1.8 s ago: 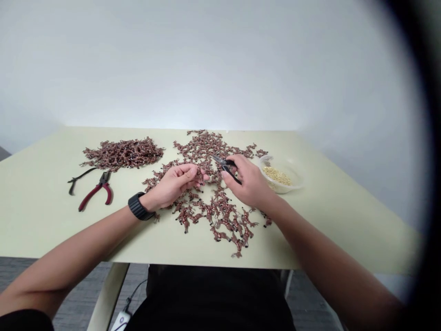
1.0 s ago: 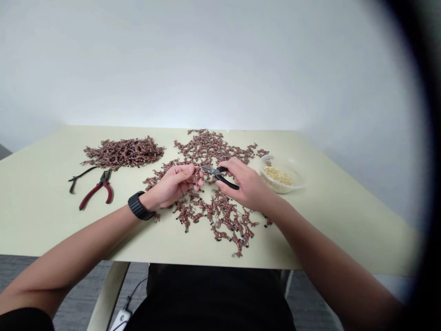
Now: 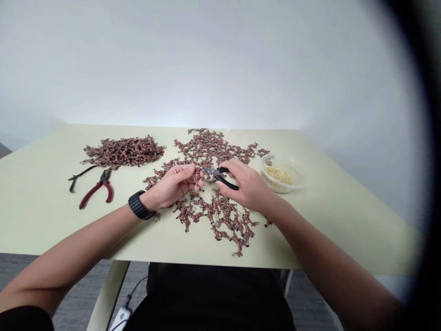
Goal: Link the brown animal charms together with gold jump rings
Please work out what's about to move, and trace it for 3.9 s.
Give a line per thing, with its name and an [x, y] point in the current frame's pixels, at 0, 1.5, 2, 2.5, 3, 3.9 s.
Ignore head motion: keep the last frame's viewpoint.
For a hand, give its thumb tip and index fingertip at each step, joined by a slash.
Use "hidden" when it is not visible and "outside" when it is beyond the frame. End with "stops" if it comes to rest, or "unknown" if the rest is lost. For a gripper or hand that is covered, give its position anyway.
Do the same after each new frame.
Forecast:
left hand: [194, 166]/[201, 178] [196, 167]/[201, 175] [196, 167]/[201, 175] [200, 177]/[197, 170] [198, 170]/[200, 175] [199, 171]/[201, 177]
right hand: [220, 183]/[217, 172] [217, 182]/[215, 173] [217, 182]/[215, 173] [213, 180]/[214, 188] [217, 180]/[217, 172] [219, 182]/[216, 170]

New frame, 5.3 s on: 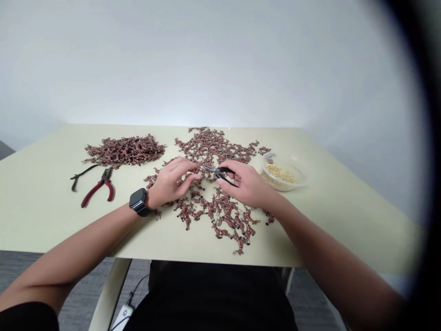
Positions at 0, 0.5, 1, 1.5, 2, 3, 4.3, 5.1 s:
black-handled pliers: [220, 173] [218, 175] [218, 174] [218, 177] [222, 170] [214, 174] [215, 173] [212, 179]
right hand: [219, 181]/[219, 177] [219, 184]/[217, 170] [220, 182]/[217, 169] [219, 185]/[218, 183] [220, 180]/[219, 174] [212, 180]/[212, 184] [215, 182]/[214, 172] [213, 174]/[211, 190]

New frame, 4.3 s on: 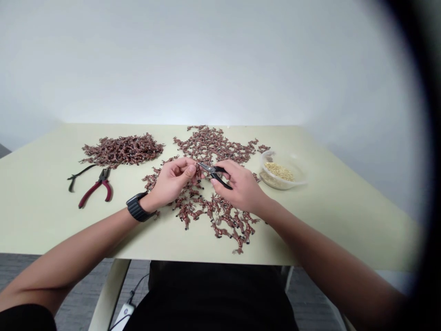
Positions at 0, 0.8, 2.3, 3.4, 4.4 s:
left hand: [197, 169]/[200, 173] [193, 173]/[199, 163] [198, 173]/[197, 168] [197, 168]/[199, 175] [195, 174]/[198, 166]
right hand: [214, 182]/[213, 171] [212, 174]/[210, 190] [213, 178]/[215, 186] [216, 181]/[214, 171] [216, 177]/[217, 188]

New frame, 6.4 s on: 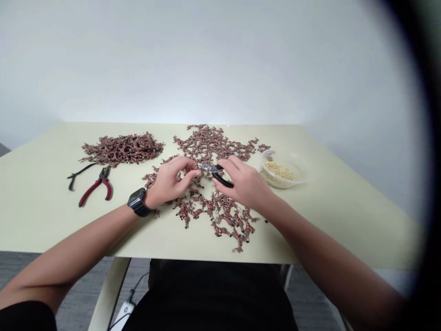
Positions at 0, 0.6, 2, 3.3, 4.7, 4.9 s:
left hand: [199, 174]/[195, 171] [201, 175]/[197, 172] [200, 174]/[199, 169] [201, 175]/[199, 169] [200, 172]/[201, 164] [200, 172]/[202, 165]
right hand: [218, 180]/[216, 169] [217, 181]/[218, 174] [219, 174]/[221, 179] [216, 179]/[218, 183] [215, 180]/[217, 175] [214, 180]/[218, 178]

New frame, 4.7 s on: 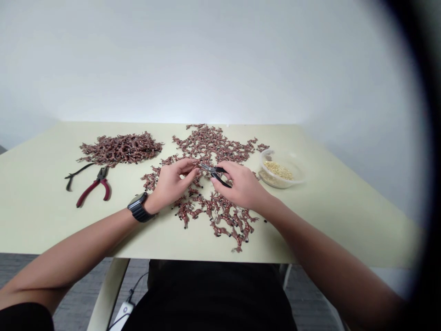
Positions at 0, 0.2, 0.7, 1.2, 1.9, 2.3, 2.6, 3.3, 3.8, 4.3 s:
right hand: [214, 180]/[216, 175] [213, 180]/[217, 178] [215, 175]/[219, 183] [216, 174]/[218, 173] [218, 179]/[216, 169] [213, 177]/[217, 180] [214, 172]/[212, 185] [215, 176]/[217, 175] [216, 177]/[217, 176] [216, 176]/[219, 178]

